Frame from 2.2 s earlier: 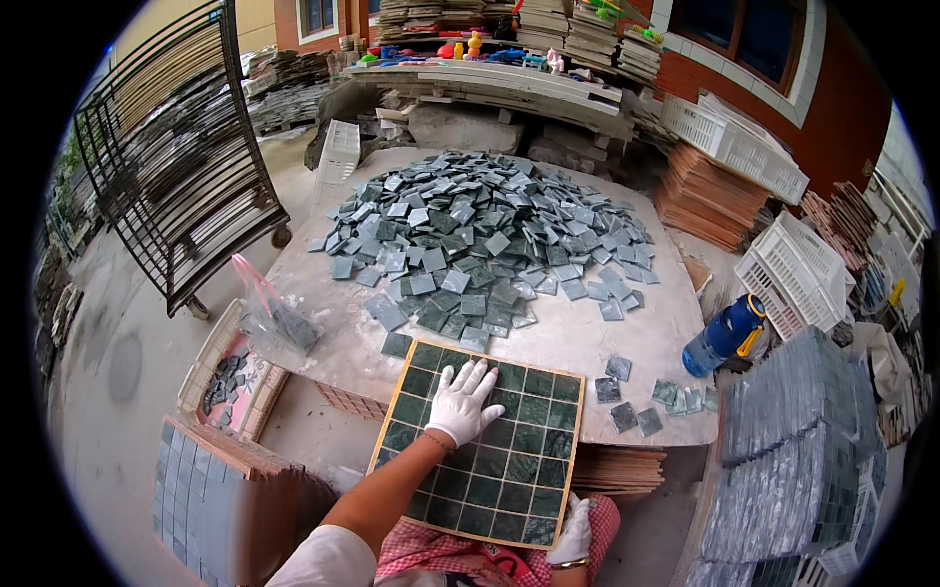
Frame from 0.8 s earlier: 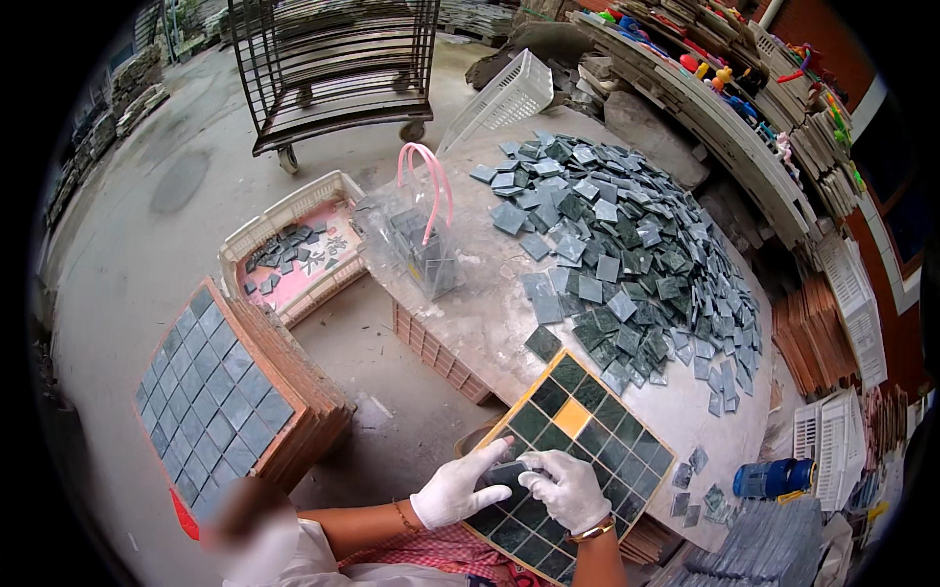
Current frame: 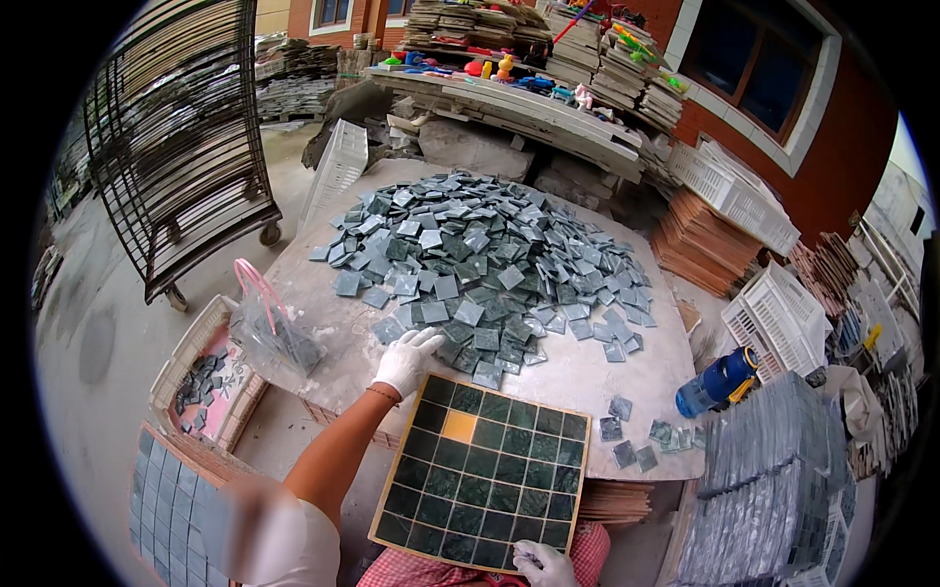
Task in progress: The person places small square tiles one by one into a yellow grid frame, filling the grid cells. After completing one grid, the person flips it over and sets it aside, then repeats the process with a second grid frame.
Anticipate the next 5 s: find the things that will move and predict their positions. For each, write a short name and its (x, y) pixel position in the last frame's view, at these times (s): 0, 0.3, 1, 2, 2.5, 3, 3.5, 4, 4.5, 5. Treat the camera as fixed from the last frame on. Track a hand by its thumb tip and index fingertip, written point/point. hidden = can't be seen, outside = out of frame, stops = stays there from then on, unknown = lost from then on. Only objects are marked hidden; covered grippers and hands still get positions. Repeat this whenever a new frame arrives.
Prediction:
small green square tile: hidden (441, 349) (458, 426) stops
small green square tile: (527, 530) (527, 530) (527, 530) (527, 530) (527, 530) (527, 530) (527, 530) (527, 505) (505, 497) hidden
left hand: (424, 363)/(435, 342) (438, 369)/(445, 340) (456, 449)/(462, 411) (423, 478)/(409, 437) (523, 563)/(528, 517) (408, 529)/(390, 485) (423, 521)/(405, 476) (417, 512)/(400, 468) (438, 531)/(422, 481) (240, 405)/(254, 399)
right hand: (525, 554)/(523, 541) (542, 563)/(542, 554) (539, 556)/(543, 542) (529, 571)/(558, 542) (540, 562)/(559, 539) (584, 550)/(552, 533) (554, 543)/(591, 520) (510, 500)/(513, 481) (504, 508)/(514, 496) (533, 527)/(533, 509)

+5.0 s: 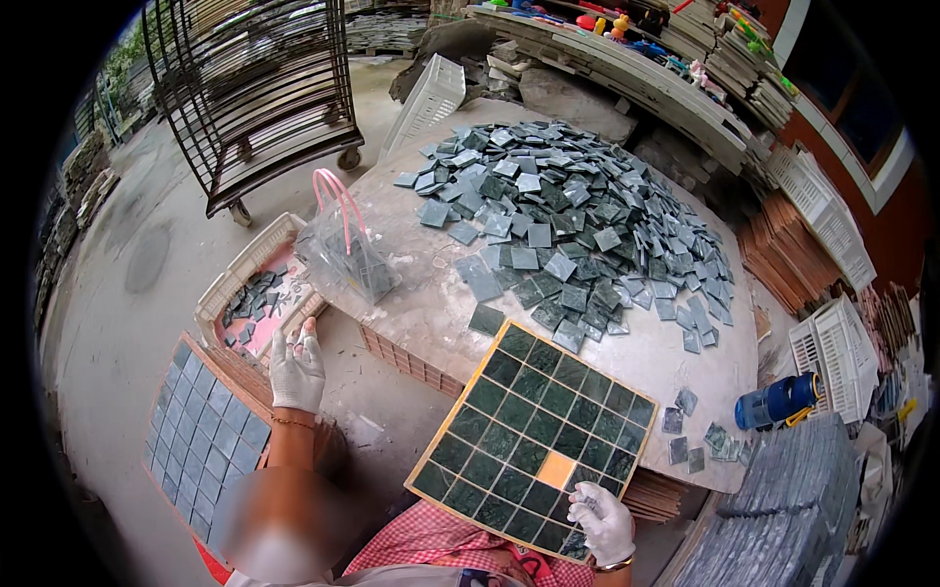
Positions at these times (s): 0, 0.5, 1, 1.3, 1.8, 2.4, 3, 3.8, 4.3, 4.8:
yellow grid frame: (535, 440) (535, 441) (537, 442) (534, 443) (531, 442) (529, 444) (531, 440) (533, 440) (545, 443) (553, 447)
set of green square tiles: (535, 440) (535, 441) (537, 442) (534, 443) (531, 442) (529, 444) (531, 440) (533, 440) (545, 443) (553, 447)
small green square tile: (486, 320) (486, 322) (540, 451) (546, 468) (556, 500) stops
left hand: (295, 327)/(312, 321) (475, 334)/(486, 308) (520, 460)/(543, 429) (531, 482)/(551, 451) (550, 519)/(554, 459) (489, 429)/(483, 380) (540, 550)/(559, 500) (390, 450)/(373, 413) (445, 384)/(435, 357) (450, 383)/(447, 369)
right hand: (574, 507)/(578, 487) (589, 539)/(590, 523) (569, 538)/(576, 524) (569, 544)/(576, 530) (572, 537)/(579, 523) (622, 549)/(626, 539) (618, 539)/(585, 514) (632, 535)/(596, 512) (631, 547)/(633, 538) (631, 537)/(637, 533)

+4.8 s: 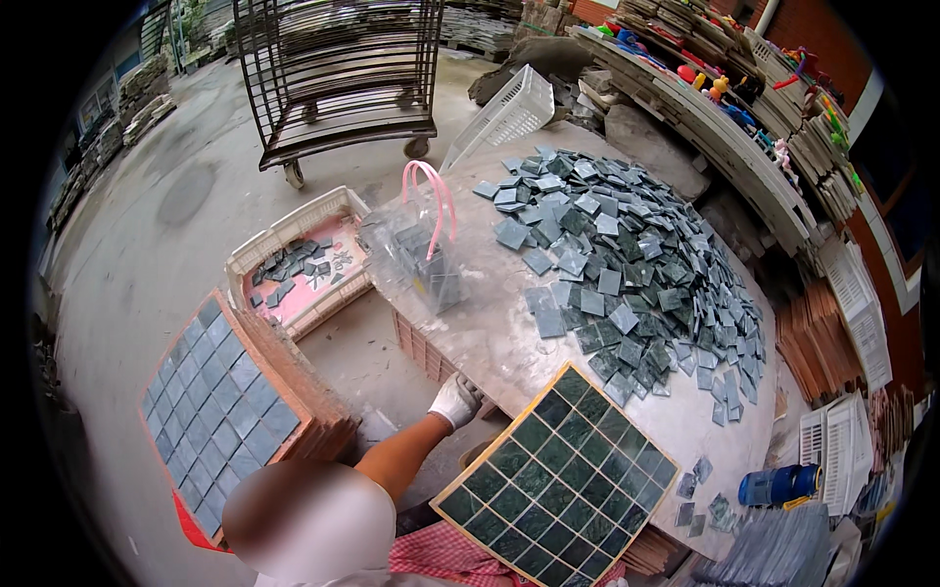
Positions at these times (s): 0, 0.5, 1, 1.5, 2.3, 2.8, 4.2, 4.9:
yellow grid frame: (560, 481) (552, 477) (544, 470) (555, 475) (629, 431) hidden hidden (547, 509)
orange backing board: hidden (414, 391) (367, 384) (244, 323) (548, 493) (560, 482) (560, 481) outside
set of green square tiles: (560, 481) (552, 477) (545, 471) (560, 481) (537, 503) stops
left hand: (476, 401)/(476, 386) (402, 383)/(378, 378) (355, 362)/(356, 360) (160, 408)/(187, 365) (395, 453)/(419, 458) (429, 472)/(417, 470) (493, 429)/(496, 428) (483, 438)/(505, 433)
right hand: (615, 582)/(620, 578) (615, 581)/(618, 578) (604, 578)/(608, 572) (588, 574)/(595, 548) (574, 571)/(581, 550) (590, 544)/(591, 549) (600, 532)/(595, 522) (627, 532)/(631, 522)

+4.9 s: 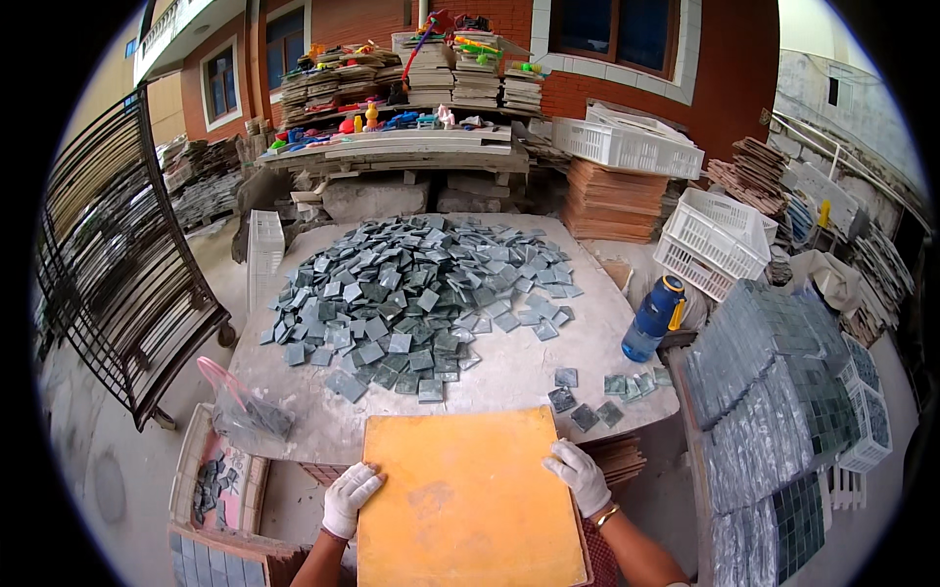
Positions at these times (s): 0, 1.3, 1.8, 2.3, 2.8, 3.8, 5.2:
yellow grid frame: (467, 506) (463, 503) (449, 483) (452, 449) (456, 325) (437, 347) (437, 347)
orange backing board: (582, 543) hidden hidden (459, 505) stops
left hand: (375, 494)/(383, 480) (395, 472)/(395, 454) (416, 573)/(413, 560) (316, 483)/(301, 422) (389, 393)/(388, 393) (441, 522)/(436, 471) (426, 559)/(406, 516)
right hand: (553, 472)/(544, 463) (525, 459)/(525, 440) (549, 550)/(552, 523) (629, 442)/(623, 394) (533, 383)/(553, 366) (454, 527)/(448, 477) (426, 561)/(430, 504)

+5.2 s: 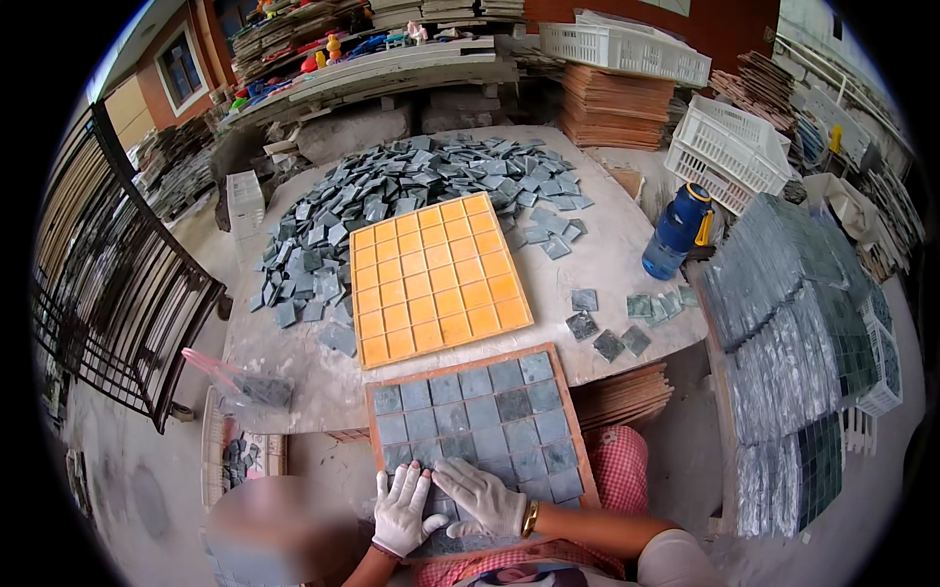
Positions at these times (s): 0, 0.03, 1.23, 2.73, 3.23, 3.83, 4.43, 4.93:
orange backing board: (477, 452) (477, 452) (479, 457) (488, 448) (487, 458) (479, 457) (480, 454) (454, 472)
set of green square tiles: (477, 452) (477, 452) (479, 457) (487, 449) (486, 459) (479, 458) (480, 456) (450, 476)
left hand: (449, 519)/(423, 475) (448, 519)/(422, 475) (531, 549)/(512, 493) (416, 468)/(378, 452) (429, 402)/(403, 369) (447, 421)/(415, 379) (383, 447)/(361, 432) (390, 502)/(399, 497)
right hand: (448, 524)/(446, 461) (448, 512)/(448, 447) (598, 463)/(582, 446) (610, 473)/(600, 474) (602, 470)/(592, 469) (587, 481)/(581, 488) (580, 485)/(575, 485) (596, 467)/(584, 466)

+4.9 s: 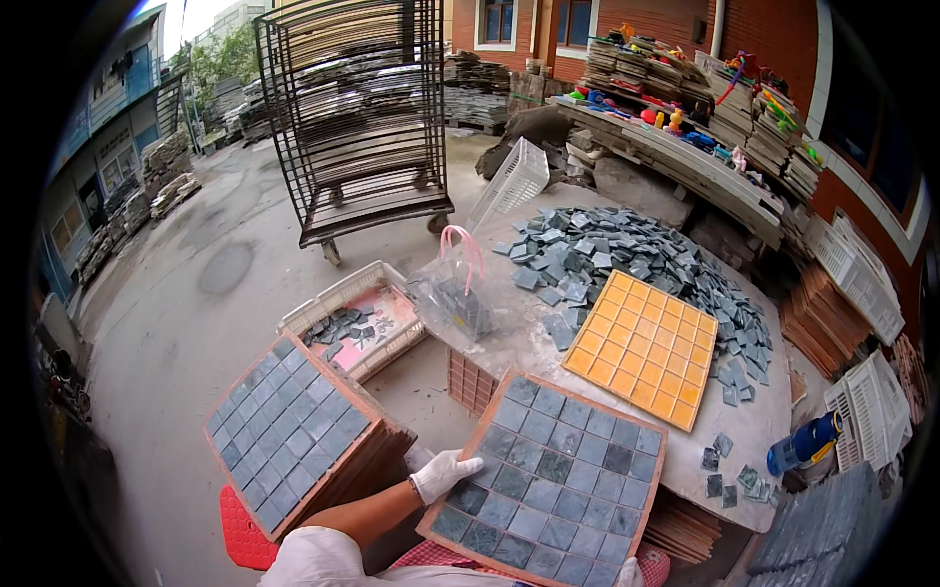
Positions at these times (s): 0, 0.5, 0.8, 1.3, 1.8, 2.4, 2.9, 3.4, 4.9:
yellow grid frame: (645, 349) (645, 349) (645, 349) (645, 349) (645, 349) (645, 349) (646, 336) (573, 481) (597, 440)
orange backing board: (552, 481) (297, 438) (272, 434) (283, 432) (283, 434) (297, 420) (297, 420) (297, 420) hidden
set of green square tiles: (552, 481) (294, 435) (271, 429) (285, 427) (287, 432) (300, 416) (300, 416) (300, 416) hidden
left hand: (482, 462)/(484, 464) (229, 475)/(246, 468) (214, 482)/(231, 489) (220, 473)/(227, 505) (231, 420)/(212, 423) (366, 427)/(358, 420) (467, 473)/(460, 443) (489, 469)/(499, 469) (571, 275)/(562, 257)
right hand: (631, 560)/(620, 555) (418, 432)/(407, 429) (365, 421)/(358, 417) (368, 428)/(368, 419) (530, 464)/(512, 460) (629, 439)/(619, 429) (689, 390)/(677, 386) (580, 581)/(578, 569) (578, 436)/(593, 414)

